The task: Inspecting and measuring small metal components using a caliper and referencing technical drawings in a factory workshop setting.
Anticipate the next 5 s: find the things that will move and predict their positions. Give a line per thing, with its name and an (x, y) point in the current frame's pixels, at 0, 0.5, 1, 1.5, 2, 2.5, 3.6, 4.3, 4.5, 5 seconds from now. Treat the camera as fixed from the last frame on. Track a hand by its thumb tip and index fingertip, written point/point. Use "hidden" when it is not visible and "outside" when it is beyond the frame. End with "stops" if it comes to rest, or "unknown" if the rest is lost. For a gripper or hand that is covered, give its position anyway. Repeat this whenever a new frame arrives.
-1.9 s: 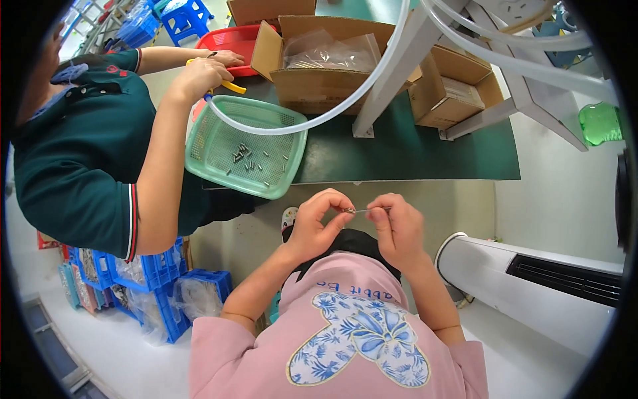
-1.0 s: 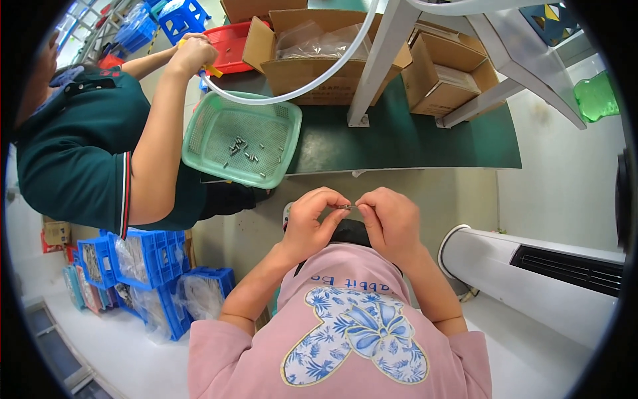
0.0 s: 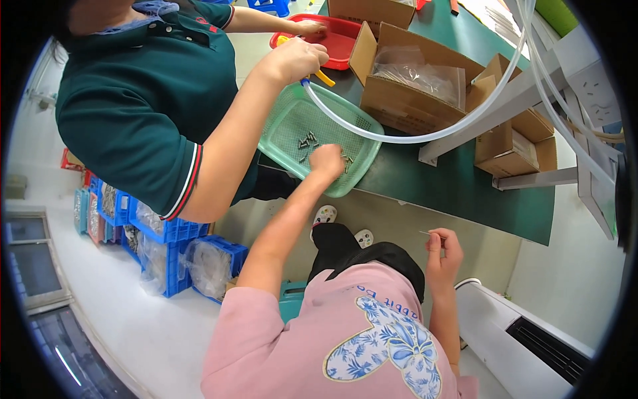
thin silver pin gauge: (426, 232) (427, 232) (427, 235) (427, 235) (412, 229) (415, 236) (404, 232) (428, 235) stops
small metal sleeve: hidden hidden hidden hidden (395, 222) (405, 232) (399, 226) (324, 145) hidden hidden
left hand: (336, 159)/(334, 155) (312, 155)/(312, 151) (316, 155)/(319, 152) (316, 157)/(319, 154) (388, 221)/(387, 211) (397, 231)/(392, 225) (393, 228)/(386, 221) (322, 136)/(321, 140) (312, 136)/(309, 139) (318, 148)/(314, 146)
right hand: (434, 234)/(432, 235) (435, 234)/(433, 234) (434, 238)/(434, 236) (434, 239)/(435, 238) (420, 231)/(419, 230) (419, 239)/(423, 237) (407, 238)/(408, 238) (435, 239)/(433, 237) stops

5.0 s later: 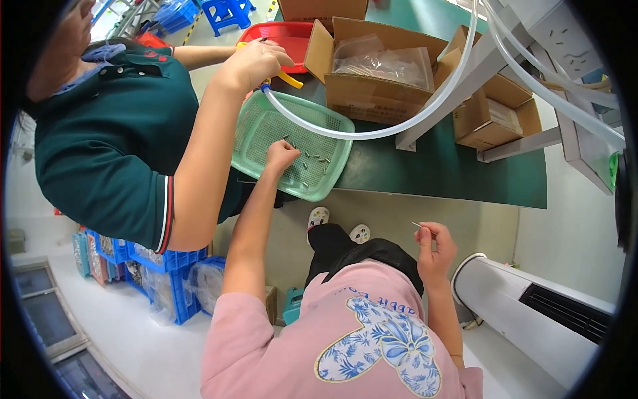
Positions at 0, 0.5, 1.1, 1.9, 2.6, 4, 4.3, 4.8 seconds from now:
thin silver pin gauge: (417, 224) (412, 221) (351, 217) (184, 296) hidden hidden hidden hidden
small metal sleeve: hidden hidden (342, 214) (189, 295) (143, 224) (121, 81) hidden hidden
left hand: (295, 154)/(292, 153) (303, 160)/(299, 156) (333, 209)/(339, 203) (183, 296)/(186, 290) (138, 225)/(142, 223) (118, 80)/(121, 80) (124, 59)/(124, 60) (138, 27)/(138, 29)
right hand: (424, 228)/(422, 226) (420, 224)/(418, 223) (365, 221)/(364, 218) (186, 293)/(184, 291) (139, 227)/(138, 225) (122, 81)/(124, 80) (125, 58)/(126, 57) (161, 19)/(161, 22)

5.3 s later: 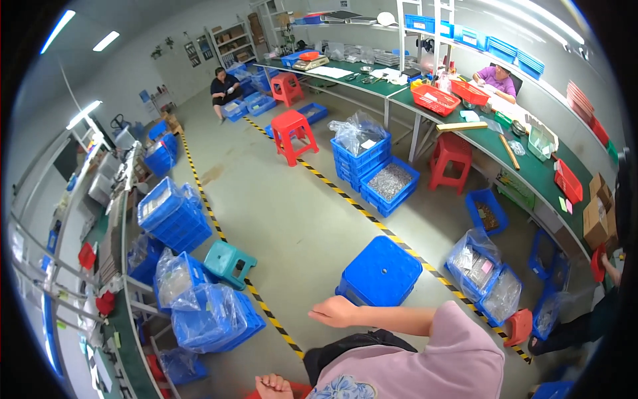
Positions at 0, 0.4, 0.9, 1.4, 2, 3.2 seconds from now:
blue plastic stool: (380, 274) (386, 281) (392, 275) (402, 285) stops
black-handled plug gauge: hidden hidden hidden hidden (372, 89) (320, 58)
left hand: (256, 377)/(266, 386) (213, 258)/(219, 264) (249, 153)/(250, 154) (264, 115)/(266, 116) (289, 86)/(291, 87) (316, 62)/(318, 63)
right hand: (315, 316)/(322, 316) (408, 273)/(409, 278) (370, 225)/(372, 231) (341, 125)/(343, 126) (364, 96)/(365, 97) (322, 62)/(323, 59)

